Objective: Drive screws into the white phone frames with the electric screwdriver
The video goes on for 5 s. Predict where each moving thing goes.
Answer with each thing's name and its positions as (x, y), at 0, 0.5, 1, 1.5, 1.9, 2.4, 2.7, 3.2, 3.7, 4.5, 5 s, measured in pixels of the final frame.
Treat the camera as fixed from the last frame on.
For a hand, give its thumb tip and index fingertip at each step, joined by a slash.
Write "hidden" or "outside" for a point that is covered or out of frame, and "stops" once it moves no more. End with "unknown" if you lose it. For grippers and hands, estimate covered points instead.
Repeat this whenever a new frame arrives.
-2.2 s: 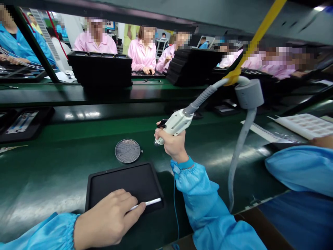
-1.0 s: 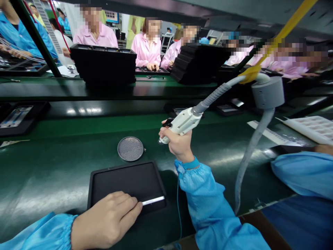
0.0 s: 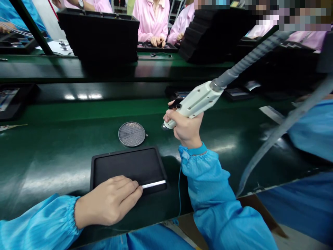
white phone frame: (138, 187) (135, 182) (136, 198) (120, 225) (120, 227) (116, 227) (116, 227) (115, 228) (115, 229) (113, 231) (123, 181)
left hand: (134, 197)/(143, 189) (132, 185)/(141, 182) (133, 183)/(137, 186) outside (137, 249)/outside outside outside outside outside outside (119, 167)/(128, 166)
right hand: (168, 111)/(169, 105) (168, 111)/(170, 106) (168, 112)/(172, 106) (171, 114)/(179, 106) (171, 114)/(179, 107) (171, 114)/(178, 108) (170, 114)/(177, 108) (170, 113)/(180, 107) (171, 115)/(180, 104) (170, 113)/(178, 109) (170, 111)/(175, 107)

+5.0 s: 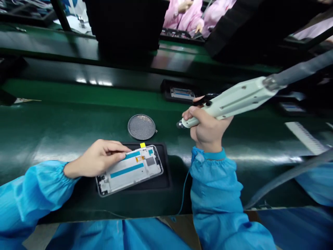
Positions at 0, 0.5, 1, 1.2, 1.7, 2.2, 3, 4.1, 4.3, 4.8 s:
white electric screwdriver: (229, 103) (229, 102) (264, 98) (252, 100) (222, 100) (230, 94) (233, 98) (170, 106) (170, 106) (184, 106)
black foam tray: (133, 169) (133, 168) (131, 153) (113, 94) (95, 87) stops
white phone frame: (130, 170) (89, 83) stops
black foam tray: (181, 92) (181, 92) (181, 92) (181, 92) (181, 92) (172, 88) (139, 172) (136, 163) stops
left hand: (128, 156)/(135, 156) (128, 143)/(127, 146) (114, 126)/(116, 131) (103, 93)/(100, 93) (138, 98)/(137, 93) (153, 99)/(153, 94) (122, 188)/(125, 185) (138, 180)/(138, 161) stops
right hand: (191, 107)/(198, 103) (193, 105)/(201, 101) (221, 95)/(232, 94) (217, 95)/(227, 94) (200, 98)/(204, 99) (215, 92)/(216, 92) (206, 99)/(210, 99) (150, 110)/(155, 106) (151, 110)/(156, 106) (161, 109)/(164, 103)

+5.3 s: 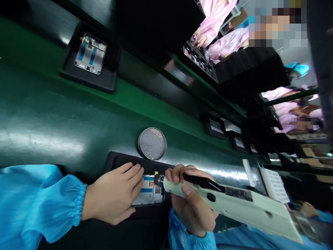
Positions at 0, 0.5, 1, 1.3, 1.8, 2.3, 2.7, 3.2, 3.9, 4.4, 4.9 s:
white electric screwdriver: (229, 203) (215, 195) (210, 198) (208, 195) (276, 181) outside outside outside outside outside (332, 186)
white phone frame: (142, 190) (142, 190) (142, 190) (142, 190) (140, 186) (157, 215) (164, 219) (165, 224) (169, 229) (166, 226) (178, 234)
left hand: (139, 209)/(143, 179) (138, 210)/(144, 179) (137, 210)/(144, 179) (138, 210)/(145, 179) (135, 204)/(141, 180) (149, 218)/(158, 205) (151, 226)/(158, 212) (150, 227)/(162, 215) (147, 226)/(163, 216) (139, 223)/(162, 214) (149, 221)/(165, 213)
right hand: (185, 184)/(191, 173) (177, 180)/(180, 170) (170, 180)/(174, 172) (168, 180)/(172, 174) (222, 160)/(227, 150) (278, 165)/(291, 166) (286, 168)/(303, 169) (280, 166)/(298, 169) (274, 163)/(299, 166) (271, 161)/(292, 162) (267, 159)/(286, 160)

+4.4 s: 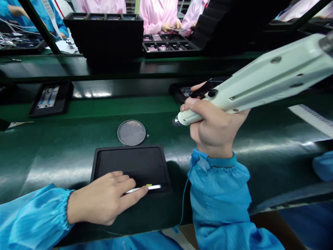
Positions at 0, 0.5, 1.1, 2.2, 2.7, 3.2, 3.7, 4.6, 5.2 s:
white electric screwdriver: (242, 92) (240, 90) (238, 90) (235, 92) (233, 90) (234, 91) (305, 63) (211, 84) (256, 71)
black foam tray: (131, 171) (131, 171) (131, 171) (131, 171) (131, 171) (133, 173) (127, 178) (97, 95) (97, 95)
white phone frame: (134, 190) (133, 187) (134, 188) (134, 185) (134, 184) (98, 92) stops
black foam tray: (185, 92) (185, 92) (185, 92) (185, 92) (185, 92) (185, 92) (185, 92) (172, 86) (149, 91)
left hand: (123, 197)/(146, 188) (125, 191)/(144, 185) (126, 194)/(142, 187) (125, 191)/(136, 187) (126, 191)/(137, 187) (122, 156)/(125, 151) (103, 151)/(109, 151) (155, 105)/(154, 100) (128, 113)/(124, 114)
right hand: (188, 99)/(200, 91) (186, 100)/(196, 92) (186, 100)/(196, 92) (184, 102)/(190, 93) (183, 102)/(188, 94) (182, 101)/(187, 94) (218, 84)/(235, 81) (189, 94)/(191, 95) (224, 78)/(221, 81)

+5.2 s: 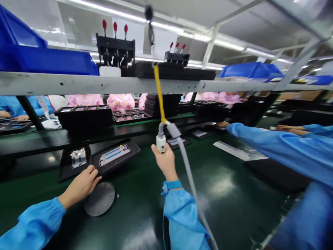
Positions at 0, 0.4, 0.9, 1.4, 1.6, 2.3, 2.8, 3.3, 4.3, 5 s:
white electric screwdriver: (161, 143) (157, 147) (108, 170) (106, 171) (121, 166) (105, 191) stops
black foam tray: (116, 156) (107, 193) outside stops
right hand: (153, 145)/(156, 145) (148, 147)/(153, 144) (114, 171)/(120, 165) (116, 172)/(120, 168) (123, 170)/(129, 166) outside outside outside outside outside

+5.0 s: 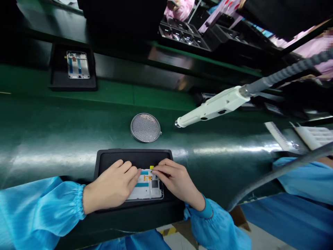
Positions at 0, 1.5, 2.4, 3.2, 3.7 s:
white electric screwdriver: (213, 108) (213, 108) (209, 115) (185, 115) (183, 115)
left hand: (133, 180)/(141, 170) (135, 182)/(141, 172) (139, 189)/(144, 175) (143, 185)/(146, 176) (142, 184)/(146, 176)
right hand: (155, 169)/(152, 171) (154, 169)/(153, 175) (174, 118)/(175, 105) (150, 114)/(151, 105) (147, 114)/(150, 109)

